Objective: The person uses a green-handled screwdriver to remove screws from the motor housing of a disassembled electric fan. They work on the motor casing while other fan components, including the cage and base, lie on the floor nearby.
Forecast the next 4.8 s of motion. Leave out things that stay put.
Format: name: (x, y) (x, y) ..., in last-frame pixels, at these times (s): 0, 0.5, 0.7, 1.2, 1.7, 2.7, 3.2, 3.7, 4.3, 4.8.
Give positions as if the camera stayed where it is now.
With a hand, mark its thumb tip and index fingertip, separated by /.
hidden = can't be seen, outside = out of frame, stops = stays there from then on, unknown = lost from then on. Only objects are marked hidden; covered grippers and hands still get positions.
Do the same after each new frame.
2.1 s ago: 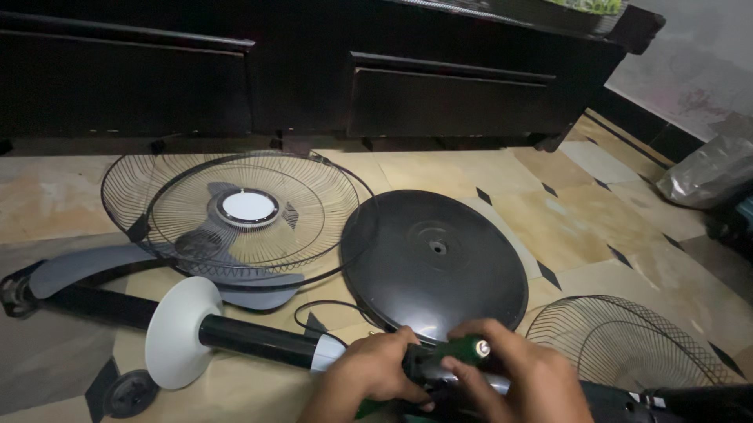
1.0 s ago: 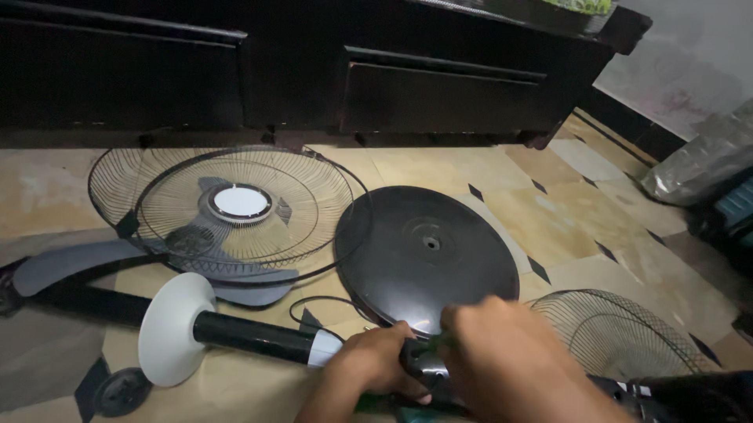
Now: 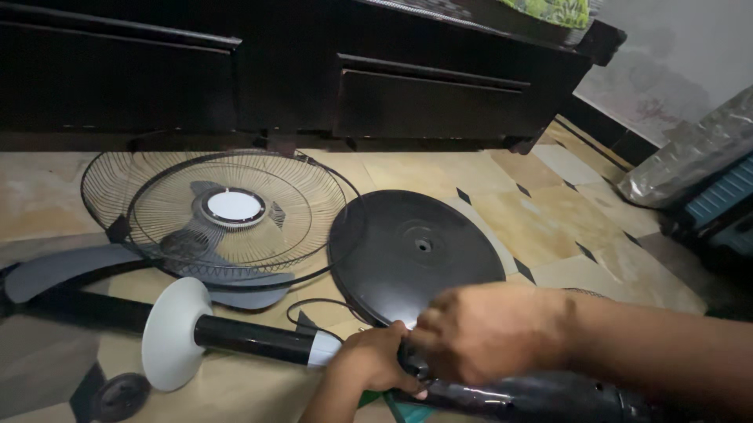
short green-handled screwdriver: (498, 335) (528, 331) (497, 353) (483, 350) (474, 341) (457, 344) hidden hidden (501, 245) (520, 336)
black fan stand with motor housing: (431, 383) (437, 377) (435, 377) (434, 375) (433, 374) (427, 374) (433, 380) (457, 407) (435, 373) (431, 376)
left hand: (420, 402)/(399, 342) (420, 407)/(403, 343) (419, 407)/(403, 340) (419, 408)/(401, 341) (417, 408)/(400, 342) (421, 407)/(403, 344) (419, 409)/(404, 346) (416, 406)/(404, 350) (417, 404)/(401, 341) (400, 411)/(409, 346)
right hand: (470, 373)/(454, 352) (559, 345)/(558, 327) (516, 356)/(518, 336) (484, 354)/(496, 343) (461, 338)/(497, 334) (441, 346)/(477, 343) (445, 348)/(441, 342) (446, 395)/(439, 365) (532, 264)/(509, 248) (544, 335)/(539, 339)

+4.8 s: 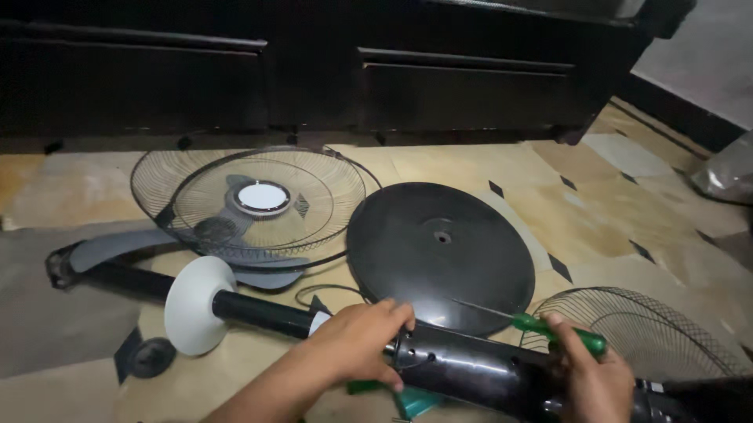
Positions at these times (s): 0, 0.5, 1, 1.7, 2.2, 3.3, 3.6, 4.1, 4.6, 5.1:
short green-handled screwdriver: (532, 324) (517, 329) (551, 328) (584, 338) (575, 342) (531, 358) (526, 359) (531, 362) (618, 375) outside
black fan stand with motor housing: (432, 358) (430, 359) (437, 360) (444, 359) (446, 350) (438, 337) (434, 336) (432, 337) (453, 341) (487, 351)
left hand: (395, 387)/(408, 327) (394, 374)/(389, 340) (400, 363)/(398, 336) (427, 345)/(415, 339) (437, 331)/(424, 319) (391, 365)/(406, 302) (393, 359)/(404, 303) (391, 352)/(399, 304) (422, 373)/(441, 282) (463, 389)/(466, 327)
right hand: (556, 323)/(553, 328) (538, 324)/(534, 328) (577, 327)/(569, 329) (616, 337)/(608, 340) (605, 334)/(597, 342) (498, 338)/(489, 332) (494, 341)/(485, 335) (501, 342)/(490, 335) (646, 329)/(606, 334) outside

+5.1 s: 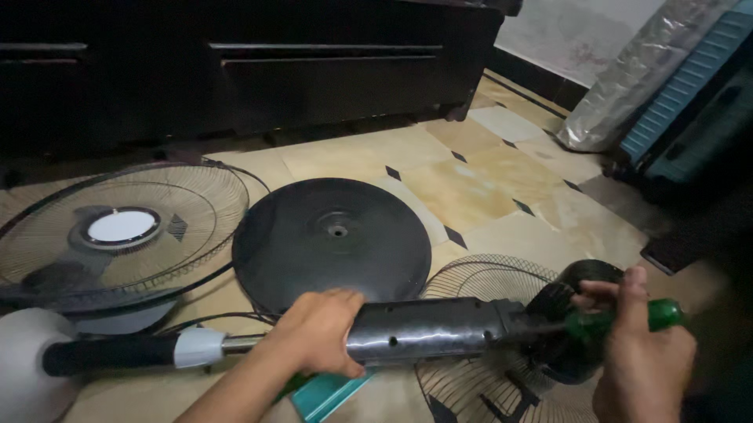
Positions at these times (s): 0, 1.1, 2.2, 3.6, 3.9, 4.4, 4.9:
short green-handled screwdriver: (585, 325) (366, 296) (383, 249) (336, 280) stops
long green screwdriver with yellow shaft: (296, 383) (296, 383) (296, 383) hidden hidden hidden (324, 400)
black fan stand with motor housing: (376, 333) (326, 346) (320, 348) (319, 341) (322, 354) stops
left hand: (356, 376)/(356, 314) (284, 364)/(295, 329) (287, 372)/(300, 335) (284, 370)/(296, 355) (286, 374)/(301, 349) (289, 373)/(304, 351) (295, 369)/(301, 352)
right hand: (635, 268)/(602, 291) (346, 276)/(353, 289) (364, 232)/(376, 241) (315, 336)/(324, 326) (289, 416)/(294, 400) outside/(291, 403) outside/(301, 414)

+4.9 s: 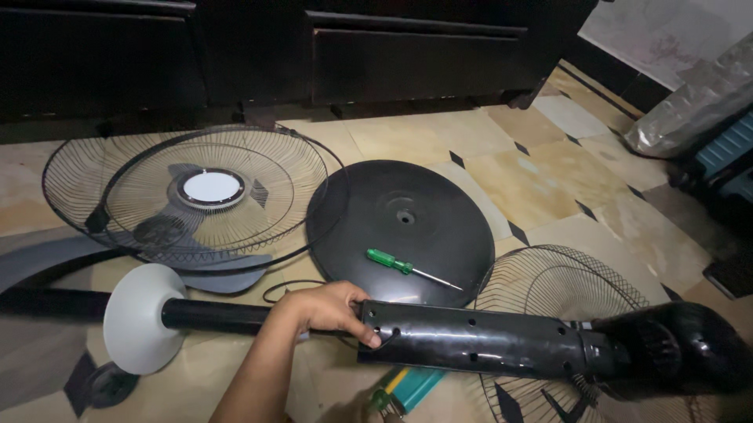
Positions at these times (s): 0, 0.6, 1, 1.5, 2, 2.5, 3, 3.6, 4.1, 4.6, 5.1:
long green screwdriver with yellow shaft: (397, 380) (480, 380) (610, 259) (508, 182) (466, 164) (547, 200) (521, 194) (477, 220) (441, 270) (428, 267) (398, 231)
left hand: (372, 347)/(371, 330) (373, 344)/(373, 326) (369, 350)/(374, 322) (375, 357)/(375, 325) (389, 337)/(401, 292) (374, 344)/(373, 325) (375, 348)/(377, 310) (376, 347)/(375, 311) (377, 345)/(374, 321) (375, 345)/(371, 322) (374, 337)/(379, 307)
right hand: (371, 411)/(367, 387) (559, 385)/(576, 353) (735, 228)/(683, 225) (575, 113)/(609, 69) (504, 96)/(545, 40) (464, 249)/(458, 252) (435, 262)/(430, 259) (402, 283)/(399, 279) (386, 308)/(388, 300) (388, 306)/(391, 294) (373, 279)/(369, 269)

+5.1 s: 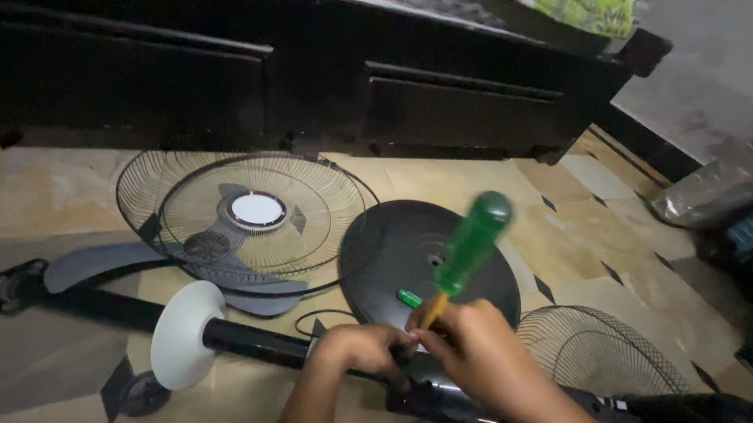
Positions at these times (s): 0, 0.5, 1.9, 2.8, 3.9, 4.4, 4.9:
long green screwdriver with yellow shaft: (445, 291) (461, 279) (447, 252) (432, 250) (463, 265) (483, 251) (456, 265)
left hand: (402, 392)/(407, 360) (476, 274)/(494, 261) (485, 243)/(472, 218) (479, 243)/(436, 220) (493, 243)/(473, 213) (483, 276)/(469, 257) (440, 323)/(430, 305)
right hand: (417, 338)/(413, 326) (426, 329)/(418, 322) (398, 341)/(394, 330) (397, 329)/(404, 310) (458, 276)/(453, 253) (469, 196)/(516, 195) (497, 242)/(464, 203)

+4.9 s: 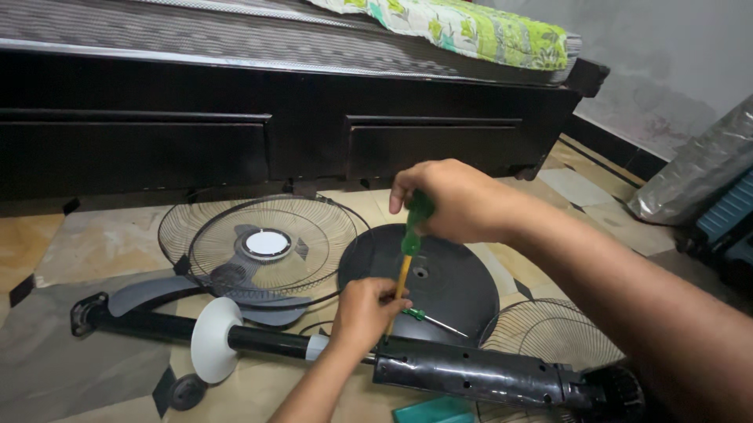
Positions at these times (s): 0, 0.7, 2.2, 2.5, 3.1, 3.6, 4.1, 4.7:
left hand: (409, 305)/(402, 293) (402, 309)/(396, 302) (398, 318)/(391, 308) (398, 318)/(391, 311) (398, 319)/(390, 312) (393, 325)/(391, 319) (400, 324)/(386, 317) (403, 328)/(385, 319)
right hand: (420, 231)/(397, 208) (410, 221)/(404, 203) (428, 224)/(414, 220) (409, 213)/(424, 199) (395, 218)/(401, 188) (402, 227)/(385, 194) (394, 224)/(395, 200) (406, 233)/(391, 199)

